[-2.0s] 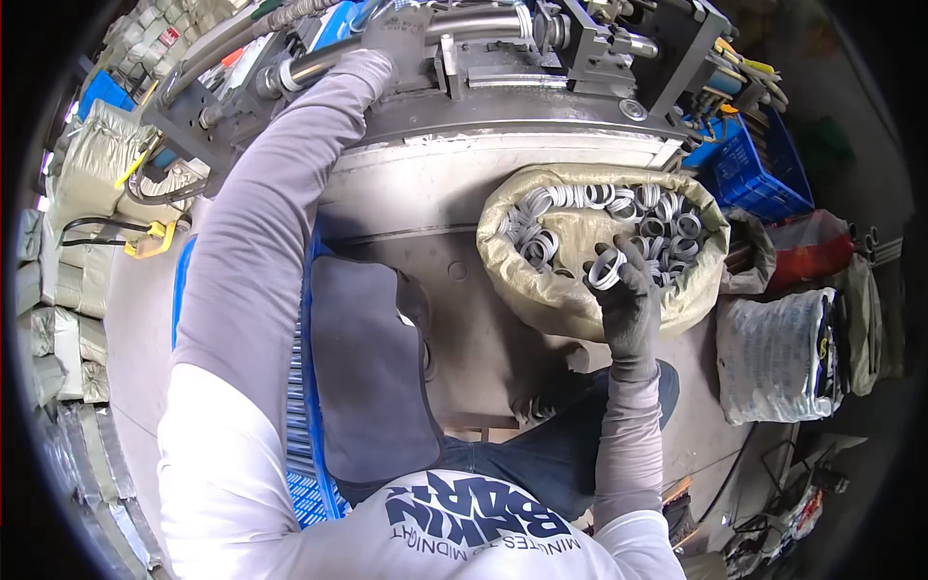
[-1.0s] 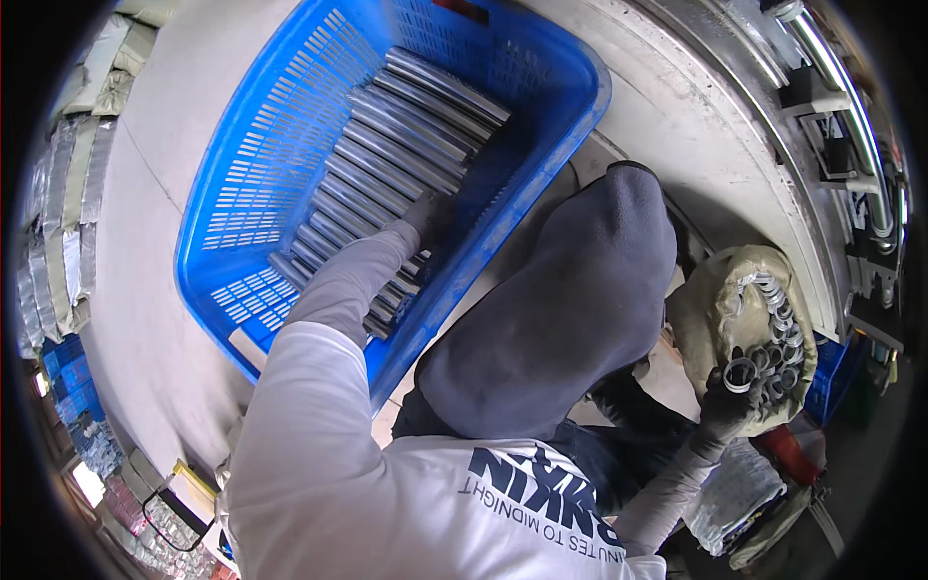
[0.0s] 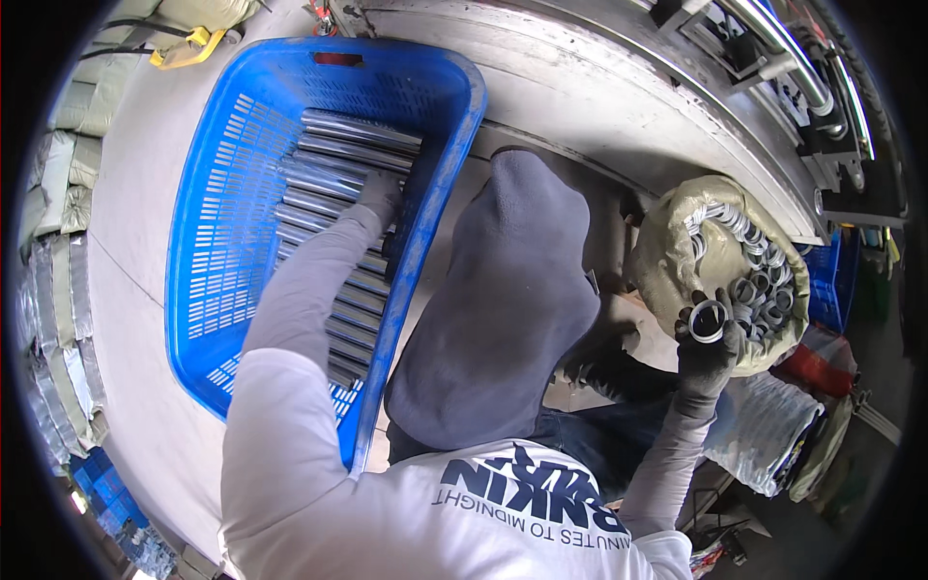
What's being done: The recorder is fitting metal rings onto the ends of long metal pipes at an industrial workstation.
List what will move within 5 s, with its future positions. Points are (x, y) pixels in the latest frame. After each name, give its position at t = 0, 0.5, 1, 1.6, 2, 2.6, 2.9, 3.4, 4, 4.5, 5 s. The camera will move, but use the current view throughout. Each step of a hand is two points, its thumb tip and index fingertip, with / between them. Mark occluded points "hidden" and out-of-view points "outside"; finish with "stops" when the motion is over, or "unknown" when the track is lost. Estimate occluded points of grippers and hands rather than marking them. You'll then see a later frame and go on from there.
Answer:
shiny metal pipe: (345, 183) (292, 171) (647, 371) (626, 355) (656, 264) (679, 292) (646, 295) (657, 338) (686, 368) (656, 336) (754, 24)
light gray metal ring: (706, 320) (721, 348) (751, 408) (747, 422) (757, 378) (744, 401) (725, 432) (724, 486) (725, 482) (699, 464) outside
light gray metal ring: hidden hidden hidden hidden hidden hidden (724, 250) (719, 325) (713, 341) (697, 313) (838, 141)
left hand: (395, 193)/(390, 188) (281, 170)/(274, 149) (633, 359)/(694, 319) (618, 354)/(672, 314) (623, 347)/(621, 304) (640, 308)/(681, 253) (617, 303)/(647, 255) (621, 333)/(658, 298) (624, 340)/(663, 307) (611, 334)/(659, 284) (742, 44)/(787, 24)
right hand: (718, 320)/(717, 291) (741, 344)/(725, 302) (730, 343)/(710, 307) (698, 335)/(681, 314) (725, 310)/(706, 293) (704, 195)/(694, 201) (743, 255)/(736, 247) (760, 364)/(756, 321) (759, 367)/(738, 329) (738, 319)/(726, 296) (716, 217)/(714, 223)

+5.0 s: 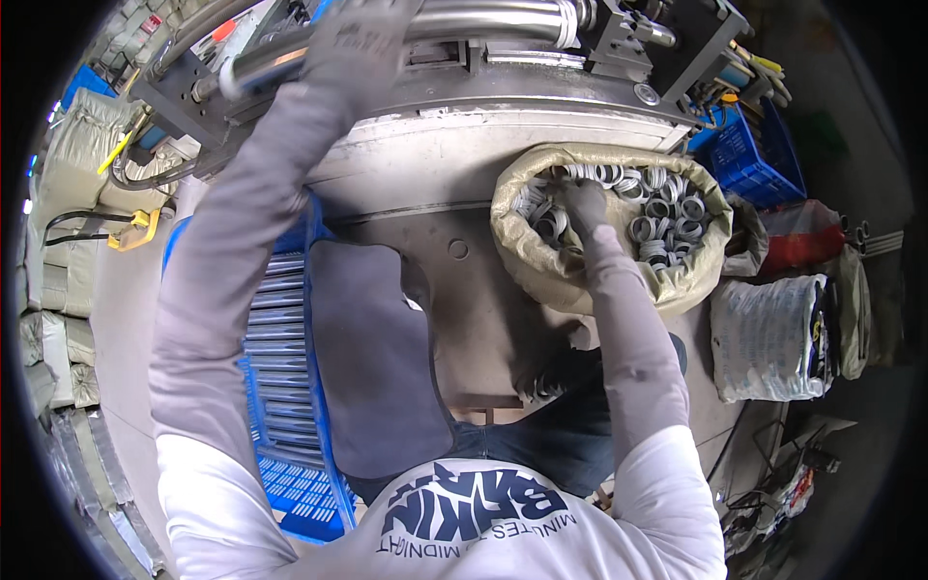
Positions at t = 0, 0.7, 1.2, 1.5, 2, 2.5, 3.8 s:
shiny metal pipe: (392, 26) (402, 6) (345, 34) stops
shiny metal pipe: hidden hidden hidden hidden (312, 463) (298, 392) (399, 283)
light gray metal ring: (231, 80) (288, 40) hidden hidden hidden hidden (305, 47)
light gray metal ring: (567, 22) (561, 15) (556, 11) (554, 8) hidden hidden hidden
light gray metal ring: hidden (628, 249) (638, 249) (637, 253) (606, 263) (557, 285) (553, 289)
left hand: (399, 48)/outside (416, 19)/outside (280, 307)/(272, 285) (322, 418)/(325, 414) (344, 466)/(347, 454) (307, 392)/(297, 385) (458, 380)/(456, 334)
right hand: (560, 181)/(569, 187) (654, 227)/(623, 231) (659, 229)/(641, 219) (644, 230)/(629, 212) (598, 259)/(591, 225) (579, 245)/(534, 250) (548, 267)/(531, 261)

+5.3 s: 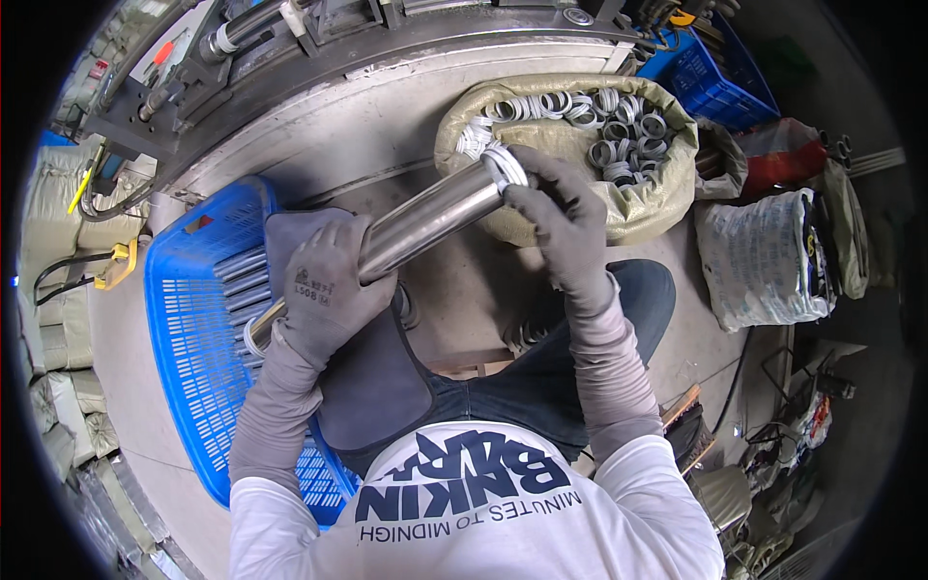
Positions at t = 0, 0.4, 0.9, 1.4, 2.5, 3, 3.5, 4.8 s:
shiny metal pipe: (380, 249) (384, 254) (388, 260) (374, 264) outside outside (289, 9) (289, 9)
light gray metal ring: (254, 338) (253, 335) (253, 331) (253, 331) (168, 51) (218, 28) hidden hidden
light gray metal ring: (505, 170) (501, 189) (502, 205) (502, 208) outside hidden hidden hidden
light gray metal ring: hidden hidden hidden hidden hidden (560, 140) (595, 160) (512, 217)
left hand: (385, 271)/(369, 218) (389, 277)/(376, 225) (392, 283)/(383, 230) (393, 280)/(389, 230) outside (339, 0)/outside (271, 355)/(267, 344) (291, 344)/(270, 333)
right hand: (515, 195)/(516, 153) (515, 199)/(510, 162) (512, 187)/(480, 177) (508, 182)/(481, 183) (542, 151)/(554, 147) (571, 141)/(566, 136) (585, 150)/(576, 129) (533, 174)/(477, 189)

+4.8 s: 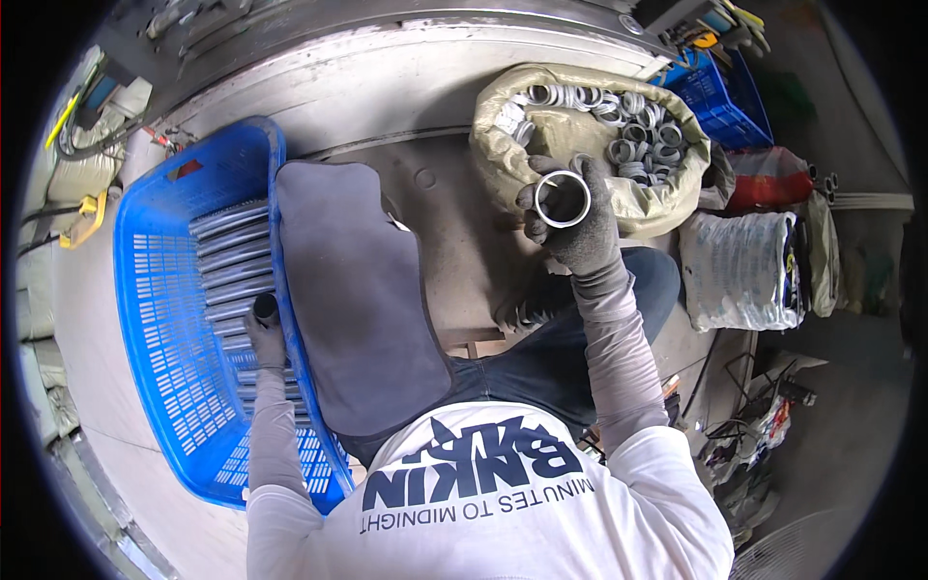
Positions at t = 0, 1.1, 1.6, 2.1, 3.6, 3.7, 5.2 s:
shiny metal pipe: (265, 319) (408, 264) (405, 215) outside (481, 237) (481, 237) (414, 213)
light gray metal ring: (561, 199) (536, 237) (560, 213) (407, 190) (296, 284) (296, 284) (254, 310)
light gray metal ring: hidden hidden hidden hidden (594, 213) (593, 213) (515, 164)
left hand: (275, 313)/(252, 299) (458, 270)/(450, 233) (497, 321)/(503, 270) (391, 53)/outside (455, 259)/(459, 201) (455, 259)/(460, 201) (394, 242)/(393, 184)
right hand: (586, 162)/(530, 165) (522, 214)/(501, 204) (528, 196)/(522, 180) (560, 119)/(587, 106) (598, 190)/(562, 183) (598, 188)/(560, 182) (684, 158)/(708, 146)

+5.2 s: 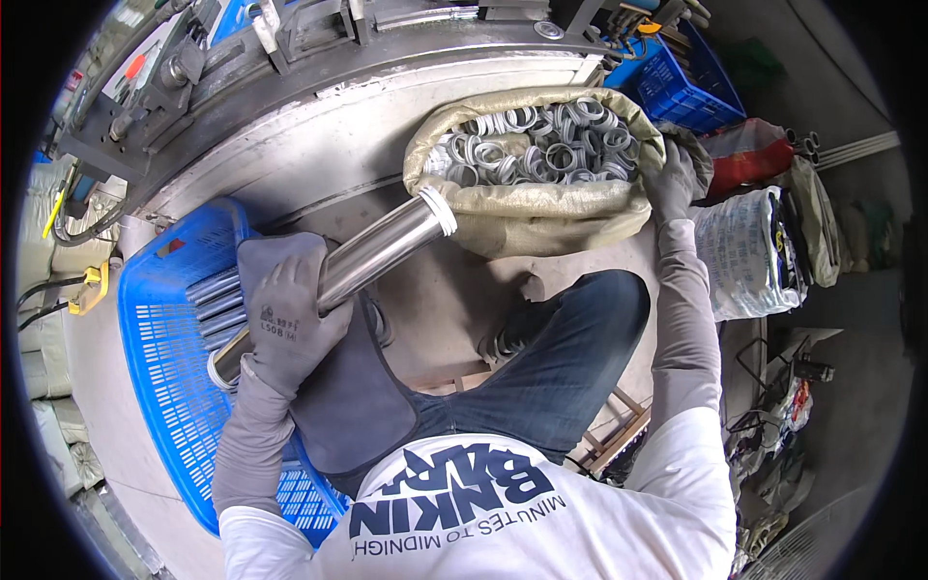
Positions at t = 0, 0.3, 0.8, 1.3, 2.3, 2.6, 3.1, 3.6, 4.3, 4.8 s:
shiny metal pipe: (328, 283) (340, 276) (331, 285) (339, 280) (282, 21) outside outside stops
shiny metal pipe: hidden hidden hidden hidden hidden hidden hidden hidden (285, 387) (248, 354)
light gray metal ring: (220, 373) (228, 358) (219, 371) (223, 363) (143, 127) (177, 54) (202, 49) stops
light gray metal ring: (438, 210) (457, 212) (441, 219) (452, 217) outside outside hidden hidden outside outside
light gray metal ring: hidden hidden hidden hidden (558, 170) (558, 152) (581, 161) (578, 182) (541, 194) (532, 219)
left hand: (336, 302)/(324, 252) (356, 293)/(344, 242) (344, 305)/(329, 254) (349, 301)/(335, 249) (313, 41)/outside outside (310, 72)/(312, 27) (273, 365)/(261, 352) (326, 376)/(320, 369) (267, 346)/(234, 329)
right hand: (645, 158)/(670, 139) (663, 171)/(676, 183) (647, 153)/(645, 139) (587, 167)/(606, 140) (561, 164)/(549, 159) (576, 147)/(563, 125) (610, 146)/(557, 123) (595, 159)/(573, 146) (538, 186)/(531, 170) (547, 197)/(518, 192)

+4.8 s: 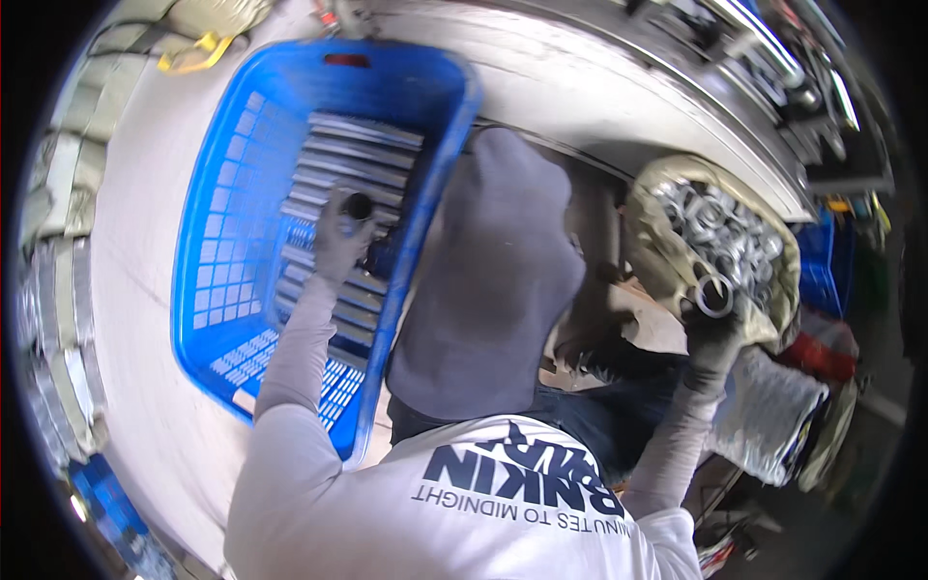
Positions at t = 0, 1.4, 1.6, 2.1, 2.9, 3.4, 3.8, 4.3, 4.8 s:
shiny metal pipe: (348, 225) (586, 273) (582, 262) (689, 54) (600, 259) (616, 273) (612, 271) (616, 273) (619, 211)
light gray metal ring: (713, 296) (675, 304) (680, 298) (691, 242) (456, 268) (450, 257) (450, 254) (454, 251) (462, 199)
light gray metal ring: hidden hidden hidden hidden (722, 282) (714, 293) (708, 292) (713, 296) (715, 243)
left hand: (374, 229)/(348, 190) (580, 304)/(613, 252) (609, 343)/(645, 305) (673, 141)/(693, 72) (594, 279)/(623, 232) (592, 286)/(623, 238) (591, 285)/(620, 240) (593, 287)/(625, 239) (616, 233)/(650, 188)
right hand: (737, 290)/(714, 268) (693, 290)/(675, 273) (694, 283)/(679, 267) (727, 226)/(743, 221) (706, 280)/(729, 250) (737, 295)/(709, 256) (732, 289)/(704, 257) (738, 291)/(708, 256) (721, 244)/(729, 229)

